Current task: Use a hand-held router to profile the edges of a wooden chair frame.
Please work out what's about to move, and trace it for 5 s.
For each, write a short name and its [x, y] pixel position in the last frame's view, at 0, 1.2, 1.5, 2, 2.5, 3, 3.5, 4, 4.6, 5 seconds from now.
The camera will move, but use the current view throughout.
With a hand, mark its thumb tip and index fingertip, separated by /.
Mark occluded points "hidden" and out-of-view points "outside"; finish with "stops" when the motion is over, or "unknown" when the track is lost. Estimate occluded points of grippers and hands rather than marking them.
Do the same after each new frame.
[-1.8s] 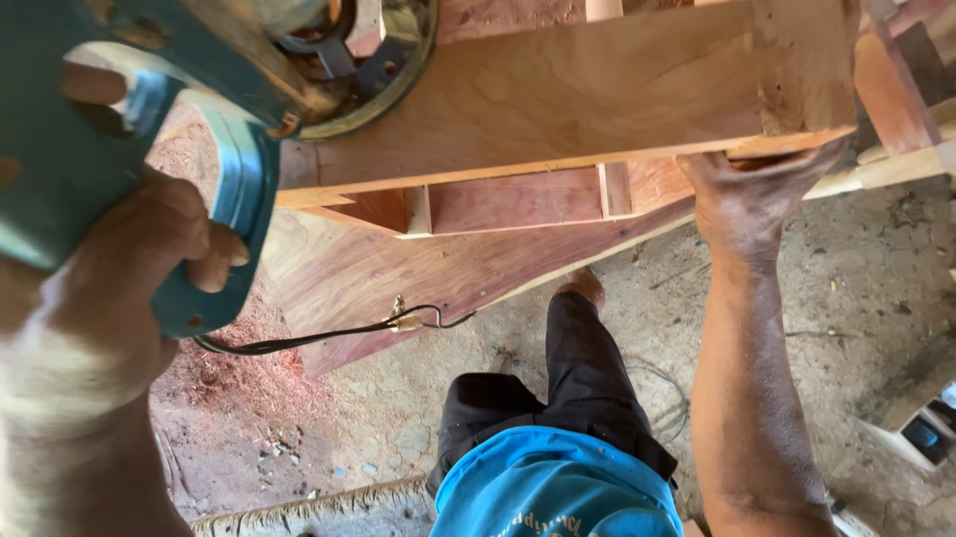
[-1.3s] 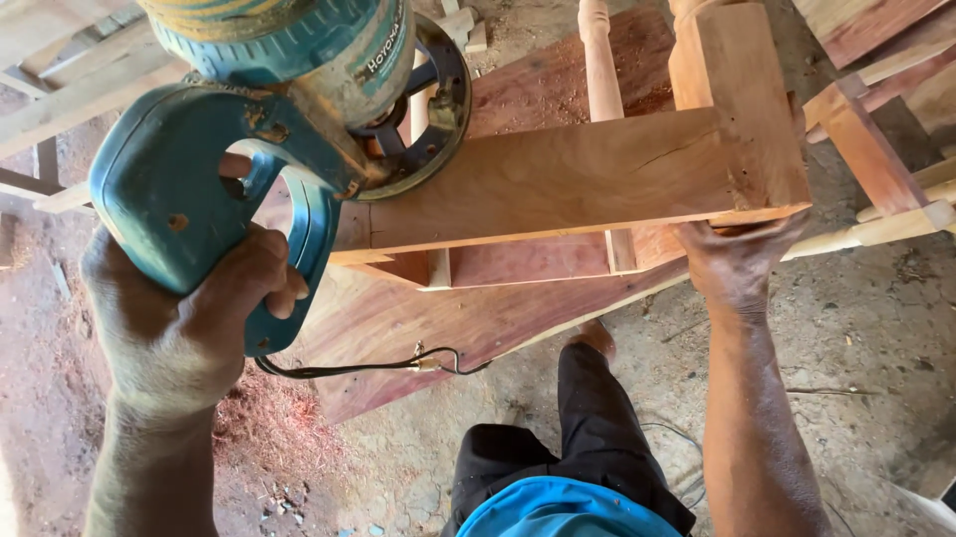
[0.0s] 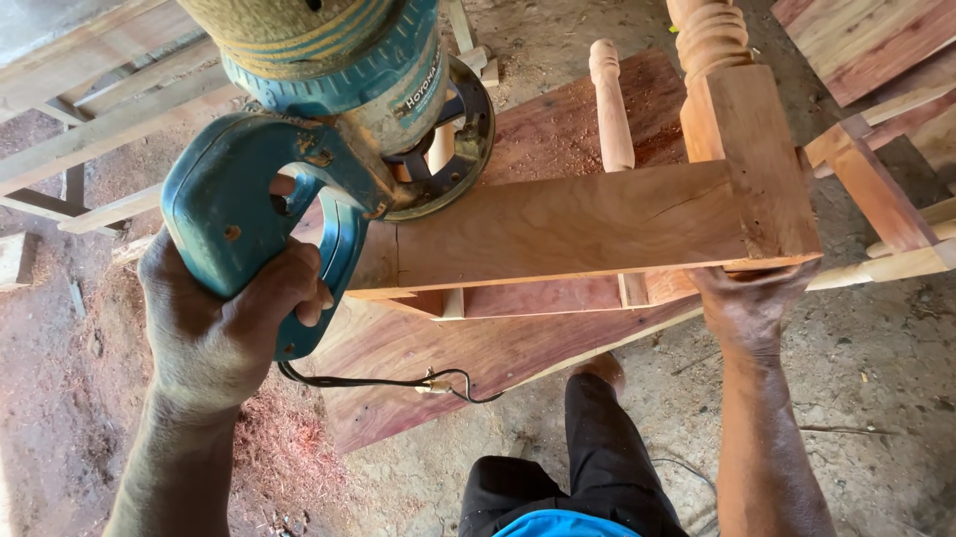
teal hand-held router: [329, 127] [330, 118] [335, 111] [341, 108] [342, 114] [339, 121] [336, 128] [334, 135] [335, 147] [338, 158]
left hand: [296, 263]/[288, 196] [299, 248]/[288, 174] [301, 249]/[292, 180] [308, 245]/[300, 177] [309, 255]/[305, 185] [312, 264]/[304, 190] [308, 274]/[299, 201] [312, 291]/[303, 219] [321, 308]/[313, 231] [326, 318]/[316, 242]
right hand: [690, 261]/[691, 243] [682, 263]/[794, 237] [689, 266]/[705, 243] [688, 272]/[793, 246] [689, 264]/[803, 249] [690, 260]/[804, 243] [687, 254]/[770, 237] [683, 250]/[716, 231] [676, 246]/[769, 226] [674, 241]/[773, 226]

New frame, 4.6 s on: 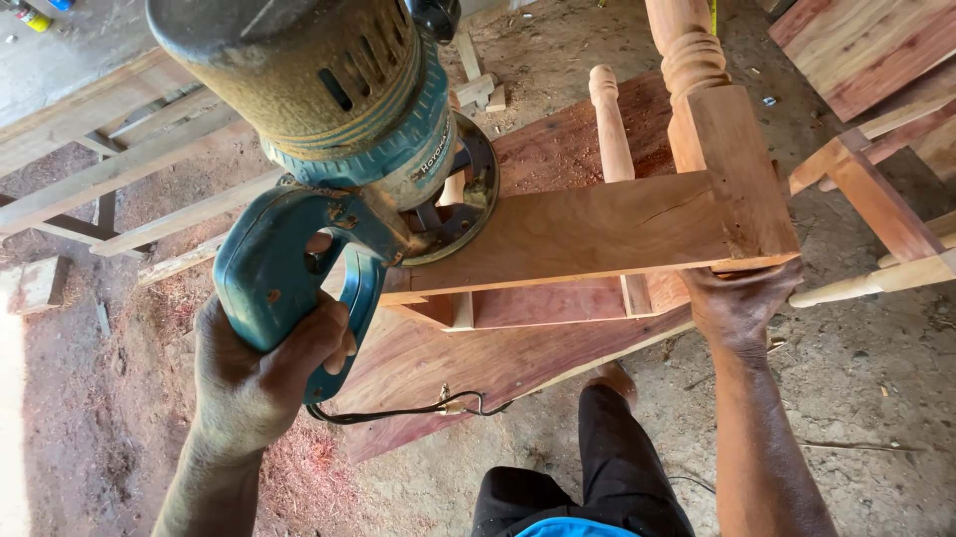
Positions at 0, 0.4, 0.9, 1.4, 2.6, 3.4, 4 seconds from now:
teal hand-held router: [344, 172] [347, 182] [346, 187] [352, 184] [414, 163] [412, 165] [440, 153]
left hand: [331, 322]/[323, 249] [336, 331]/[327, 260] [337, 336]/[331, 265] [347, 343]/[340, 269] [399, 339]/[395, 262] [400, 337]/[396, 263] [416, 317]/[419, 245]
right hand: [676, 258]/[765, 238] [673, 253]/[768, 237] [666, 254]/[765, 229] [684, 250]/[693, 231] [655, 248]/[735, 228] [637, 249]/[730, 231] [639, 243]/[741, 224]

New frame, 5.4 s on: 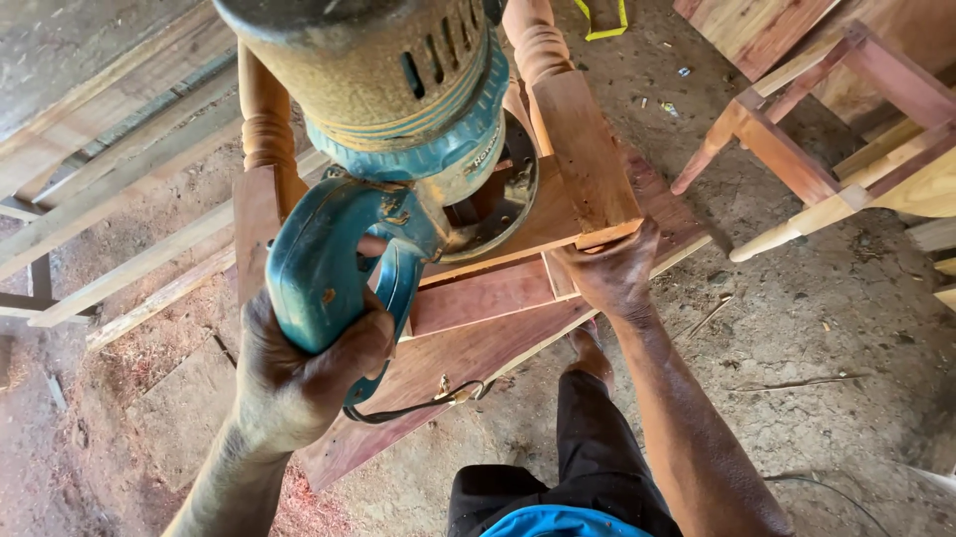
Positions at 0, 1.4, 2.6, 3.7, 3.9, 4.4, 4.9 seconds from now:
teal hand-held router: [396, 164] [440, 147] [477, 149] [467, 166] [460, 160] [472, 156] [453, 112]
left hand: [381, 329]/[369, 247] [419, 310]/[417, 235] [449, 290]/[446, 216] [446, 262]/[460, 193] [439, 266]/[439, 186] [430, 266]/[448, 193] [426, 241]/[429, 164]
right hand: [547, 238]/[580, 214] [617, 228]/[556, 217] [514, 244]/[550, 206] [503, 255]/[547, 198] [499, 251]/[545, 184] [501, 251]/[566, 163] [502, 244]/[557, 161]

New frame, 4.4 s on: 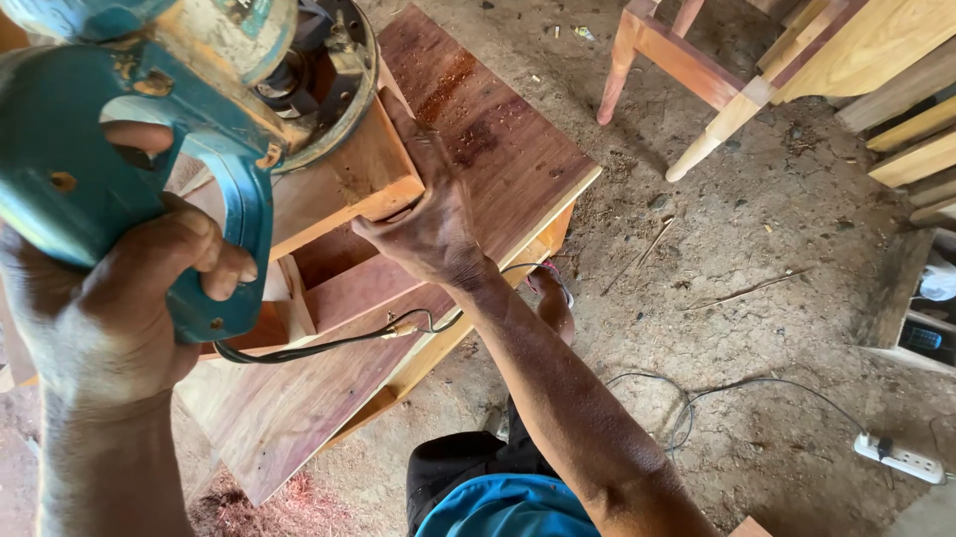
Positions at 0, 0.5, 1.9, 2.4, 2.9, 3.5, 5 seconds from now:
teal hand-held router: [179, 101] [173, 58] [168, 13] [167, 3] [172, 19] [188, 28] [209, 74]
left hand: [182, 236]/[160, 149] [196, 211]/[170, 125] [221, 195]/[191, 115] [223, 180]/[191, 99] [229, 193]/[197, 113] [245, 200]/[210, 120] [256, 265]/[228, 177]
right hand: [354, 210]/[385, 99] [354, 202]/[380, 99] [362, 206]/[391, 91] [368, 218]/[393, 122] [364, 213]/[392, 98] [371, 204]/[393, 105] [375, 195]/[400, 124]

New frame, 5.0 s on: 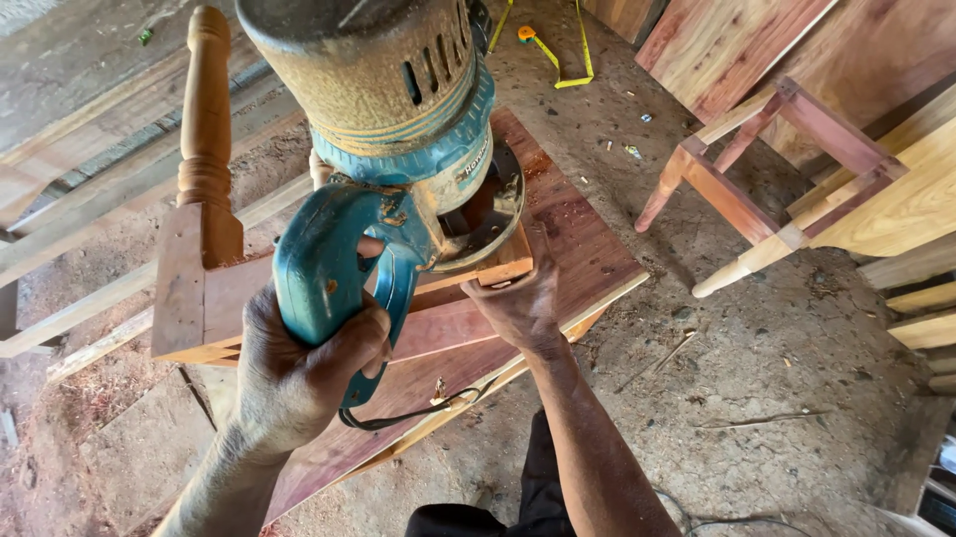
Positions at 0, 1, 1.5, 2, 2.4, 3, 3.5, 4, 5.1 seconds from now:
teal hand-held router: [391, 173] [390, 176] [381, 174] [369, 183] [364, 189] [356, 192] [346, 190] [332, 194] [302, 212]
left hand: [376, 327]/[375, 250] [378, 320]/[371, 258] [375, 318]/[365, 256] [349, 332]/[346, 263] [343, 342]/[341, 270] [339, 349]/[337, 277] [328, 343]/[326, 276] [316, 348]/[308, 269] [286, 351]/[283, 291]
right hand: [456, 272]/[495, 221] [494, 272]/[497, 253] [576, 254]/[518, 259] [544, 247]/[508, 256] [505, 279]/[507, 269] [514, 279]/[517, 262] [551, 259]/[541, 262] [583, 253]/[553, 250] [551, 265]/[549, 242]

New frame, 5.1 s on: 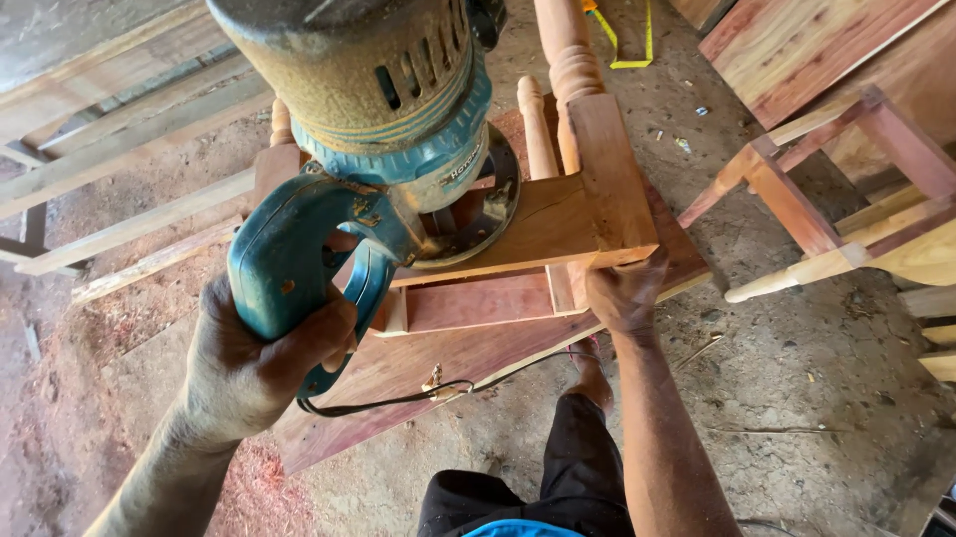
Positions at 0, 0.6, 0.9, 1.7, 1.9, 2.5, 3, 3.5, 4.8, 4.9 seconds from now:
teal hand-held router: [370, 167] [348, 166] [339, 166] [335, 178] [336, 181] [326, 180] [316, 183] [300, 189] [278, 192] [275, 194]
left hand: [341, 313]/[341, 250] [324, 313]/[325, 249] [319, 321]/[318, 253] [311, 325]/[316, 281] [310, 328]/[316, 299] [305, 329]/[304, 335] [296, 332]/[301, 316] [288, 333]/[287, 274] [268, 337]/[265, 273] [267, 335]/[264, 275]
right hand: [601, 253]/[603, 229] [605, 250]/[615, 226] [609, 244]/[622, 204] [615, 251]/[616, 227] [613, 249]/[615, 222] [608, 236]/[648, 184] [612, 233]/[665, 170] [612, 247]/[675, 172] [610, 271]/[680, 196] [610, 267]/[687, 194]

